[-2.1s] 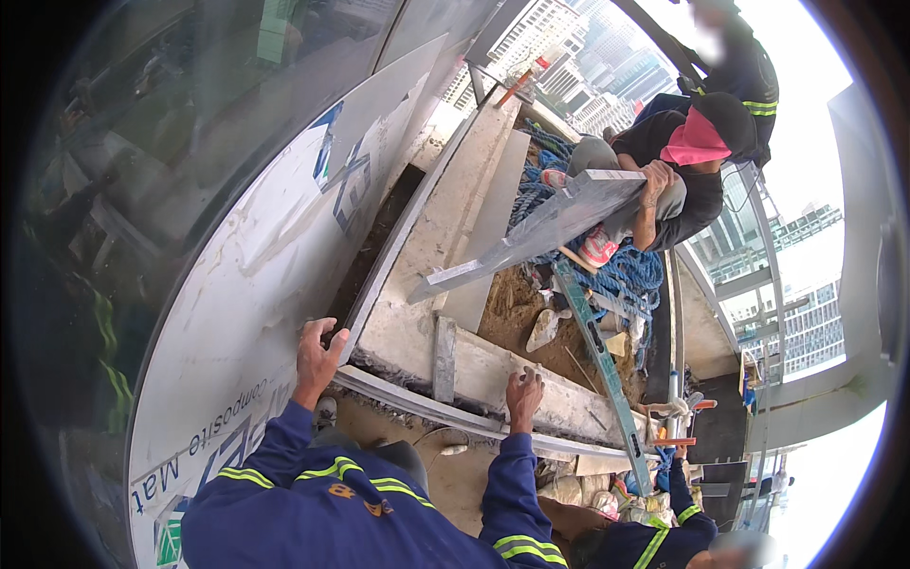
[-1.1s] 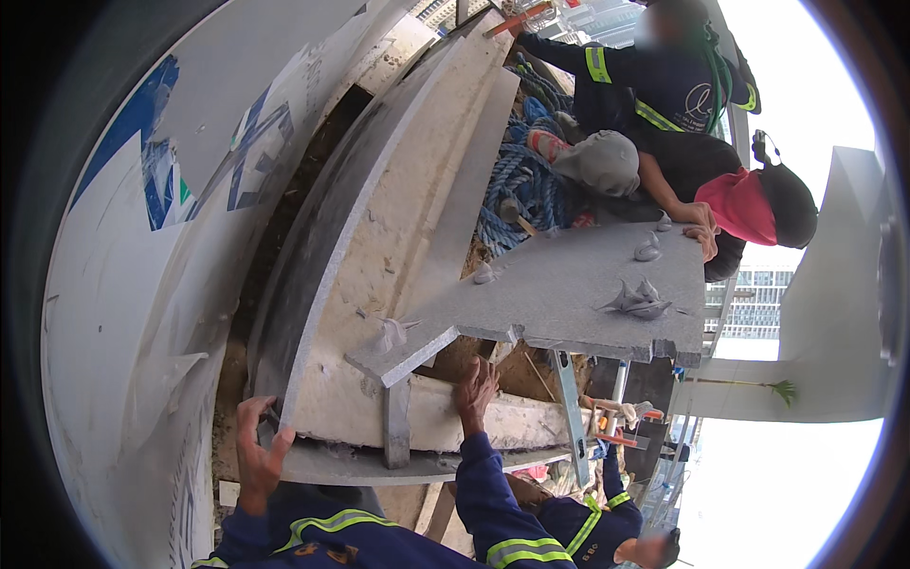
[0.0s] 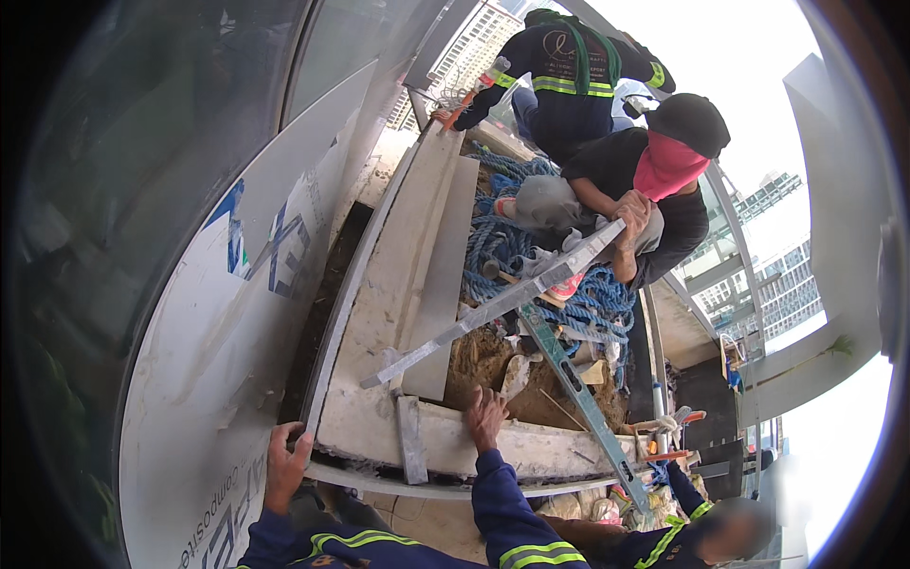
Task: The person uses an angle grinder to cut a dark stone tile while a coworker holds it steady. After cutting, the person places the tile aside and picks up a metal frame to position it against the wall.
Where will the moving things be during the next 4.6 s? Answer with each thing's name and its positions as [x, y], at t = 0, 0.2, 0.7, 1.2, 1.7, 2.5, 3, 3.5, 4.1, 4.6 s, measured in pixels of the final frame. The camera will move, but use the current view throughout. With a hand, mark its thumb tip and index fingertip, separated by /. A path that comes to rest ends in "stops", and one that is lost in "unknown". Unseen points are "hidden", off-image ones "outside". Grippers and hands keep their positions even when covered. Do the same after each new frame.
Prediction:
left hand: [308, 437]/[299, 428] [294, 435]/[285, 425] [294, 436]/[280, 423] [282, 445]/[272, 431] [292, 451]/[286, 440] [295, 445]/[287, 433] [296, 440]/[288, 428] [282, 439]/[275, 428] [271, 440]/[270, 434] [285, 443]/[280, 435]

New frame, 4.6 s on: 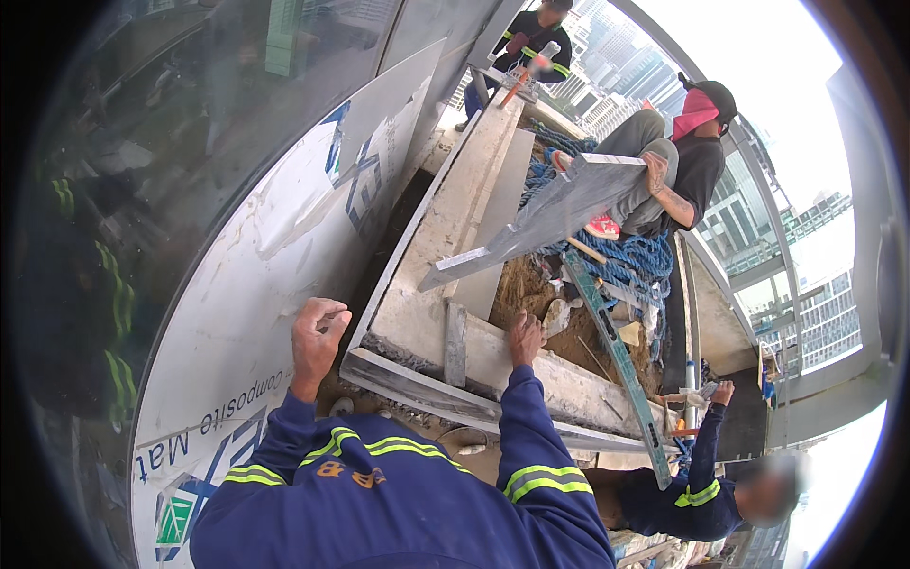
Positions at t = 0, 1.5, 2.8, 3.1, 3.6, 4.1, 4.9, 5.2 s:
left hand: [345, 312]/[342, 306] [306, 353]/[302, 349] [297, 337]/[297, 336] [300, 344]/[300, 343] [316, 365]/[313, 363] [316, 338]/[314, 335] [353, 314]/[349, 301] [366, 322]/[360, 309]
right hand: [518, 313]/[527, 313] [638, 104]/[648, 78] [591, 355]/[594, 348] [586, 346]/[588, 339] [573, 337]/[573, 330] [563, 338]/[563, 332] [548, 348]/[550, 350] [548, 368]/[554, 365]

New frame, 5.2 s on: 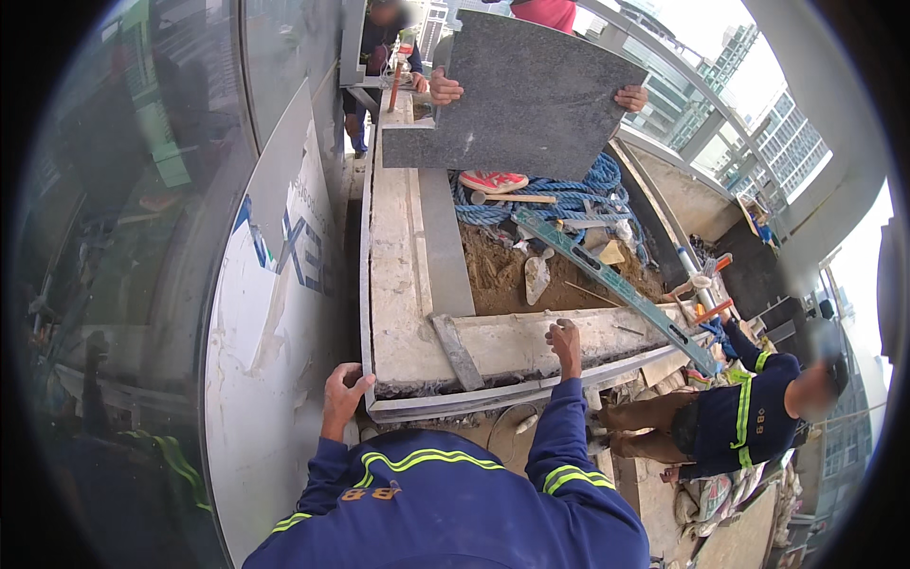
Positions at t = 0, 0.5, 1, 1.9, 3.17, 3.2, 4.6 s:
left hand: [372, 376]/[361, 366] [376, 309]/[361, 301] [353, 390]/[355, 382] [344, 394]/[345, 394] [360, 407]/[368, 394] [360, 407]/[368, 394] [370, 413]/[372, 395]
right hand: [553, 325]/[557, 319] [555, 304]/[558, 297] [607, 383]/[608, 378] [484, 401]/[505, 389] [534, 386]/[531, 376] [534, 386]/[530, 376] [455, 341]/[471, 328]

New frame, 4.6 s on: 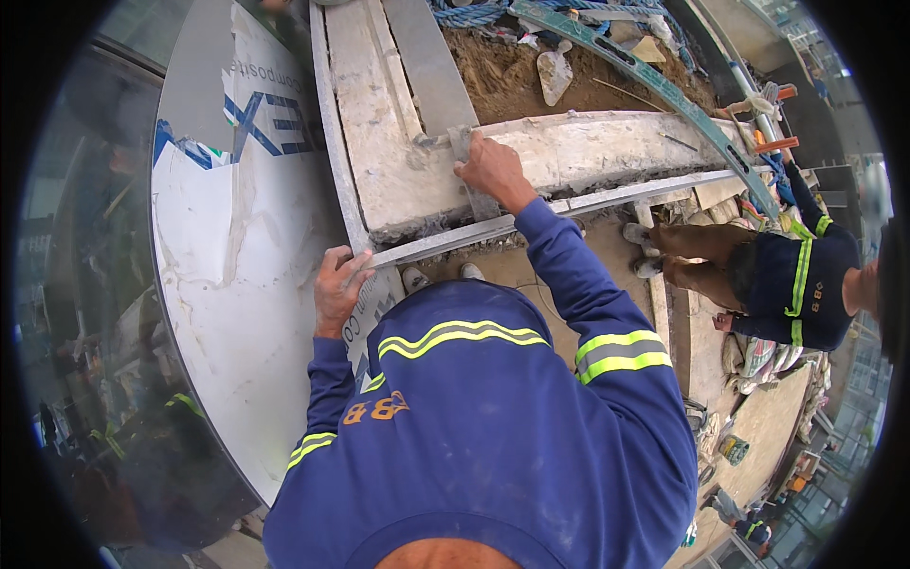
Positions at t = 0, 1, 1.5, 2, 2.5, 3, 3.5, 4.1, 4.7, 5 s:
left hand: [372, 272]/[367, 252] [316, 239]/[319, 233] [325, 243]/[321, 227] [368, 275]/[364, 249] [366, 276]/[361, 250] [321, 270]/[323, 260] [339, 297]/[344, 294] [335, 280]/[343, 276] [331, 278]/[341, 271] [331, 273]/[341, 268]
right hand: [458, 165]/[478, 146] [530, 222]/[557, 211] [524, 226]/[550, 214] [515, 228]/[546, 215] [516, 232]/[540, 217] [519, 233]/[499, 218] [475, 238]/[455, 231] [542, 260]/[539, 272] [598, 277]/[599, 280] [600, 252]/[616, 228]

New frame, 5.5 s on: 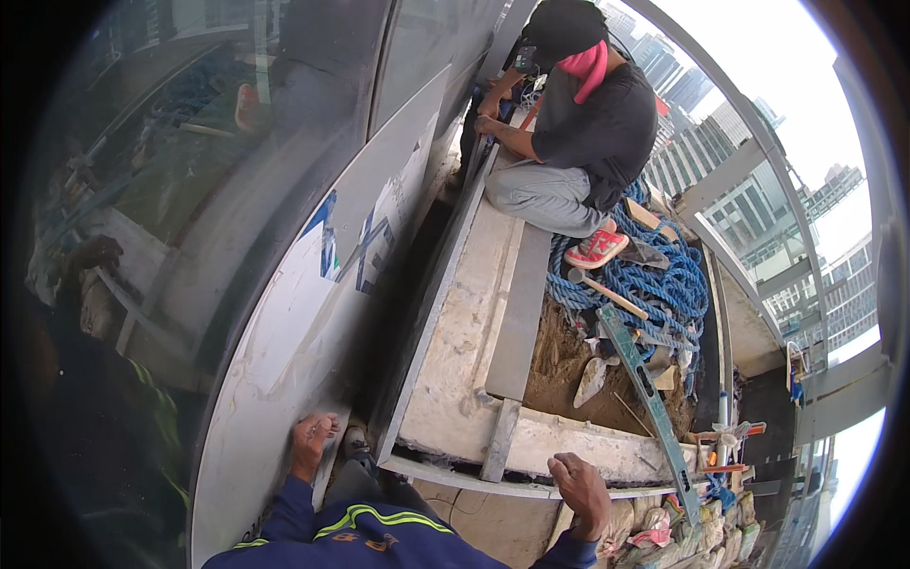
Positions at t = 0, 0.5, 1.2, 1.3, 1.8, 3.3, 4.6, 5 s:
left hand: [326, 421]/[334, 418] [329, 414]/[337, 410] [323, 402]/[332, 400] [326, 399]/[334, 397] [324, 392]/[331, 391] [340, 367]/[349, 367] [348, 375]/[355, 372] [346, 373]/[356, 373]
right hand: [552, 461]/[556, 459] [512, 301]/[513, 304] [485, 301]/[491, 303] [486, 300]/[493, 303] [519, 313]/[526, 317] [531, 320]/[535, 323] [536, 319]/[539, 323] [539, 320]/[540, 323]

